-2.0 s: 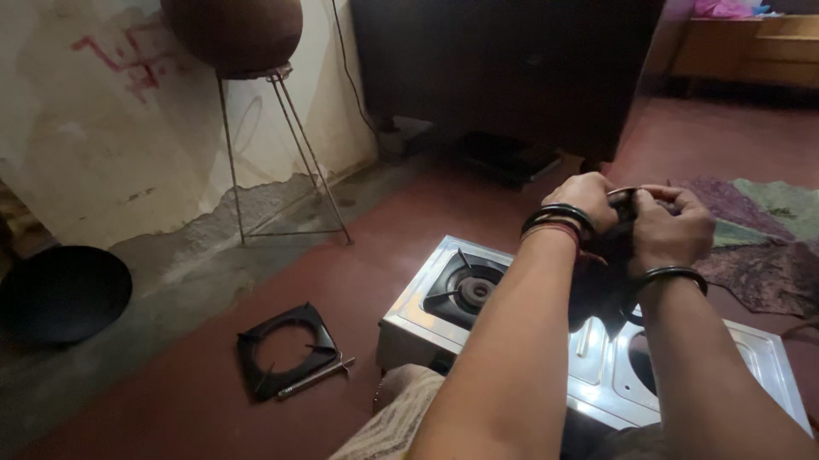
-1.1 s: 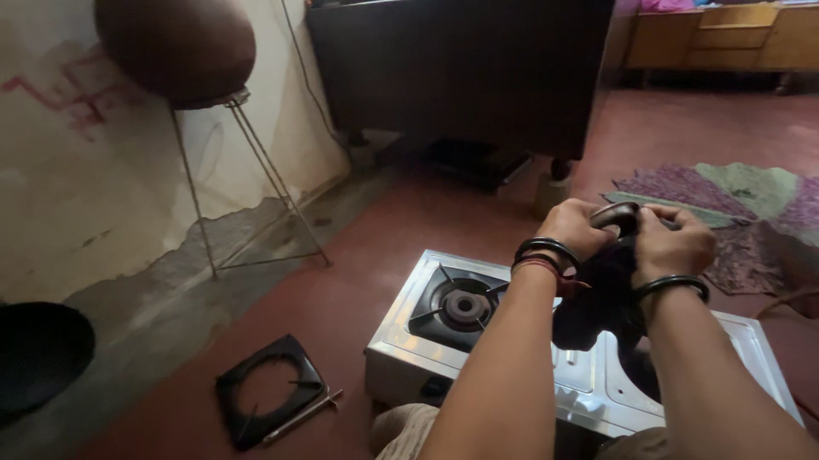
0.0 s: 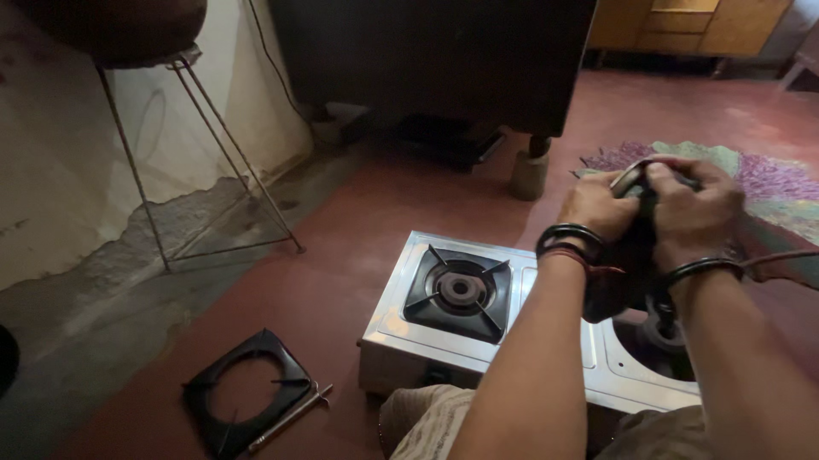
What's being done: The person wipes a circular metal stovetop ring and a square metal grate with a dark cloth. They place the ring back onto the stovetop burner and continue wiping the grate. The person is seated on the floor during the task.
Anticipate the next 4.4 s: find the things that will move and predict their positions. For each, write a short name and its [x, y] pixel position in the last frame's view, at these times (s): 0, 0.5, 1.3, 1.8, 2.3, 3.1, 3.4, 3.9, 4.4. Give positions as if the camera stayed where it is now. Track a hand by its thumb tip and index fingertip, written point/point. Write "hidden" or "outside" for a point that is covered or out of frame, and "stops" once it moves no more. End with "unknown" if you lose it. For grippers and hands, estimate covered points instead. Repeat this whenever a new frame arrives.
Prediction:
circular metal stovetop ring: [640, 181] [634, 188] [623, 200] [586, 199] [567, 189] [589, 172] [581, 178] [559, 172] [571, 174]
dark cloth: [623, 262] [615, 264] [613, 273] [612, 280] [629, 261] [593, 292] stops
left hand: [632, 198]/[635, 176] [628, 198]/[629, 184] [621, 212]/[624, 191] [547, 189]/[519, 206] [507, 162]/[530, 184] [551, 143]/[560, 192] [557, 146]/[561, 183] [519, 136]/[539, 178] [541, 137]/[549, 182]
right hand: [659, 168]/[658, 162] [658, 172]/[673, 166] [645, 166]/[637, 187] [649, 185]/[650, 184] [642, 197]/[646, 173] [580, 226]/[575, 207] [586, 236]/[587, 218] [575, 233]/[574, 216] [595, 237]/[588, 219]

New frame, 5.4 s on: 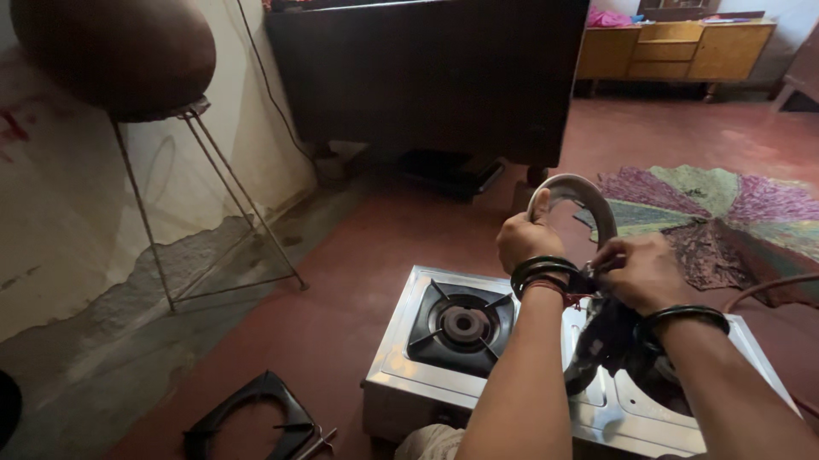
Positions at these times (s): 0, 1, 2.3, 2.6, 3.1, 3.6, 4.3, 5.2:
circular metal stovetop ring: [572, 227] [564, 216] [563, 219] [564, 223] [552, 218] [567, 229] [581, 214] [587, 211]
dark cloth: [604, 335] [598, 326] [588, 327] [594, 330] [590, 328] [602, 329] [600, 314] [607, 320]
left hand: [544, 187]/[542, 222] [521, 201]/[560, 239] [526, 187]/[552, 236] [534, 189]/[556, 242] [512, 188]/[543, 234] [539, 188]/[555, 239] [545, 199]/[552, 221] [575, 243]/[574, 246]
right hand: [602, 277]/[596, 264] [573, 271]/[573, 255] [581, 276]/[568, 258] [602, 273]/[587, 258] [570, 272]/[568, 255] [601, 276]/[593, 259] [617, 246]/[614, 247] [601, 269]/[589, 256]

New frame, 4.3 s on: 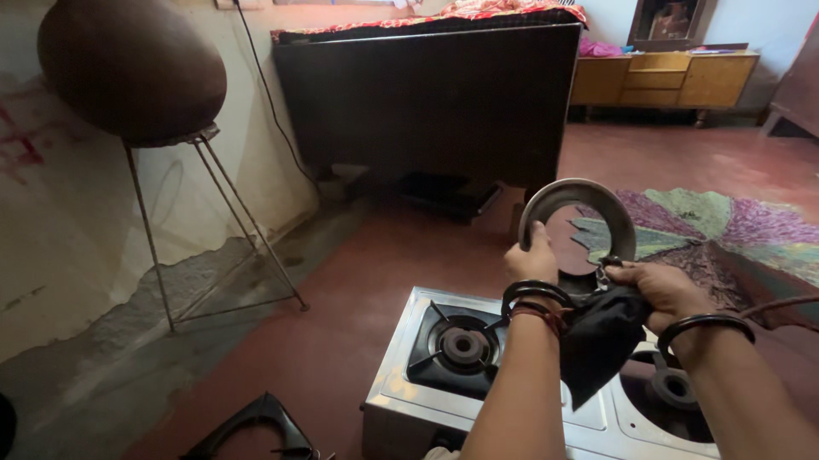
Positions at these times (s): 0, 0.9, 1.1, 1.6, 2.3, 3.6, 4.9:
circular metal stovetop ring: [577, 235] [582, 232] [576, 233] [575, 233] [578, 243] [594, 223] [583, 239]
dark cloth: [599, 335] [604, 341] [595, 342] [604, 351] [618, 337] [612, 343] [607, 362]
left hand: [540, 221]/[549, 243] [571, 264]/[571, 267] [571, 262]/[562, 265] [568, 257]/[565, 262] [576, 267]/[562, 272] [581, 265]/[581, 255] [572, 268]/[562, 270]
right hand: [613, 267]/[611, 268] [596, 290]/[585, 277] [607, 285]/[591, 274] [597, 291]/[585, 272] [628, 284]/[611, 271] [609, 278]/[607, 268] [608, 296]/[592, 282]

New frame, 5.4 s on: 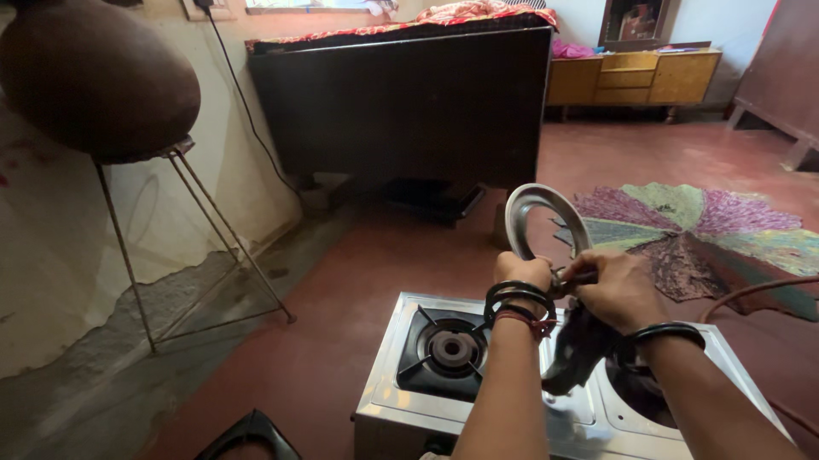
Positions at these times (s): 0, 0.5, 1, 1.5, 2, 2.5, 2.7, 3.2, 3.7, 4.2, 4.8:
dark cloth: [582, 342] [579, 342] [578, 326] [585, 349] [574, 343] [579, 336] [573, 332] [577, 342] [567, 345] [576, 334] [572, 358]
left hand: [547, 261]/[531, 265] [549, 266]/[534, 270] [552, 263]/[556, 255] [548, 262]/[533, 267] [532, 257]/[525, 260] [544, 264]/[532, 267] [540, 261]/[529, 265] [537, 260]/[528, 265] [546, 255]/[533, 259] [550, 260]/[537, 261] [544, 261]/[530, 263]
right hand: [580, 288]/[567, 274] [582, 289]/[576, 276] [572, 268]/[568, 258] [578, 284]/[569, 263] [566, 282]/[556, 265] [584, 284]/[572, 266] [572, 282]/[560, 264] [571, 280]/[562, 260] [564, 282]/[556, 264] [590, 270]/[582, 255] [563, 284]/[556, 267]

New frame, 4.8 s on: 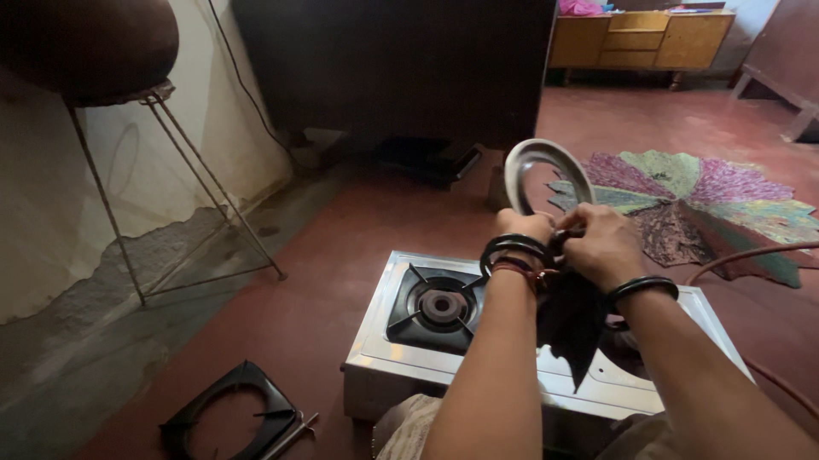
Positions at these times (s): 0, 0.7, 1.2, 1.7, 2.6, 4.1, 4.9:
circular metal stovetop ring: [550, 190] [567, 179] [556, 186] [561, 195] [561, 204] [555, 198] [560, 184]
dark cloth: [572, 317] [578, 293] [581, 310] [595, 294] [581, 314] [579, 310] [582, 282]
right hand: [569, 243]/[562, 227] [583, 228]/[582, 217] [573, 239]/[567, 224] [603, 234]/[593, 220] [591, 247]/[591, 233] [571, 252]/[568, 236] [579, 232]/[578, 223]

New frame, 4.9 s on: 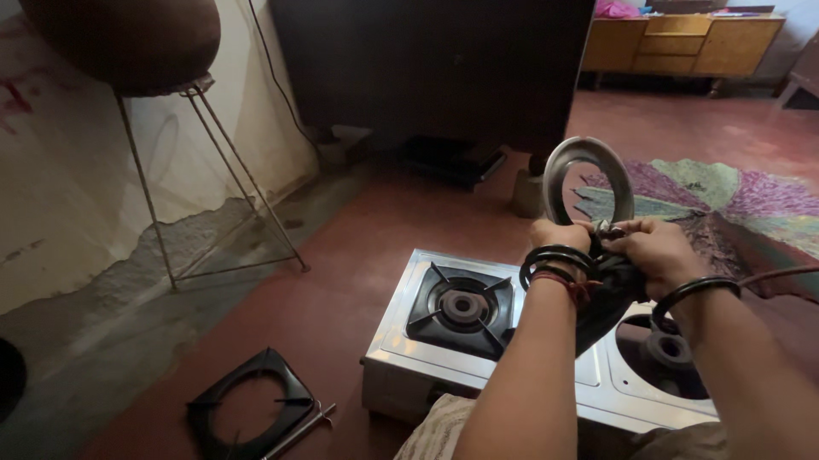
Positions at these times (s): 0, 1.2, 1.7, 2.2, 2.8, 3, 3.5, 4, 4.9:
circular metal stovetop ring: [589, 190] [587, 198] [594, 203] [585, 206] [584, 195] [581, 191] [590, 201] [592, 209] [594, 238]
dark cloth: [608, 291] [597, 318] [611, 310] [597, 326] [600, 308] [596, 295] [610, 306] [595, 313] [606, 303]
left hand: [585, 226]/[568, 225] [579, 235]/[560, 233] [586, 236]/[563, 233] [573, 238]/[555, 235] [573, 229]/[561, 226] [576, 223]/[570, 222] [588, 236]/[566, 236] [583, 243]/[554, 233] [574, 270]/[563, 259]
right hand: [607, 239]/[606, 230] [595, 251]/[594, 239] [625, 244]/[631, 231] [595, 262]/[593, 247] [604, 239]/[602, 235] [595, 242]/[593, 238] [618, 239]/[634, 224] [615, 244]/[615, 242] [607, 228]/[621, 217]

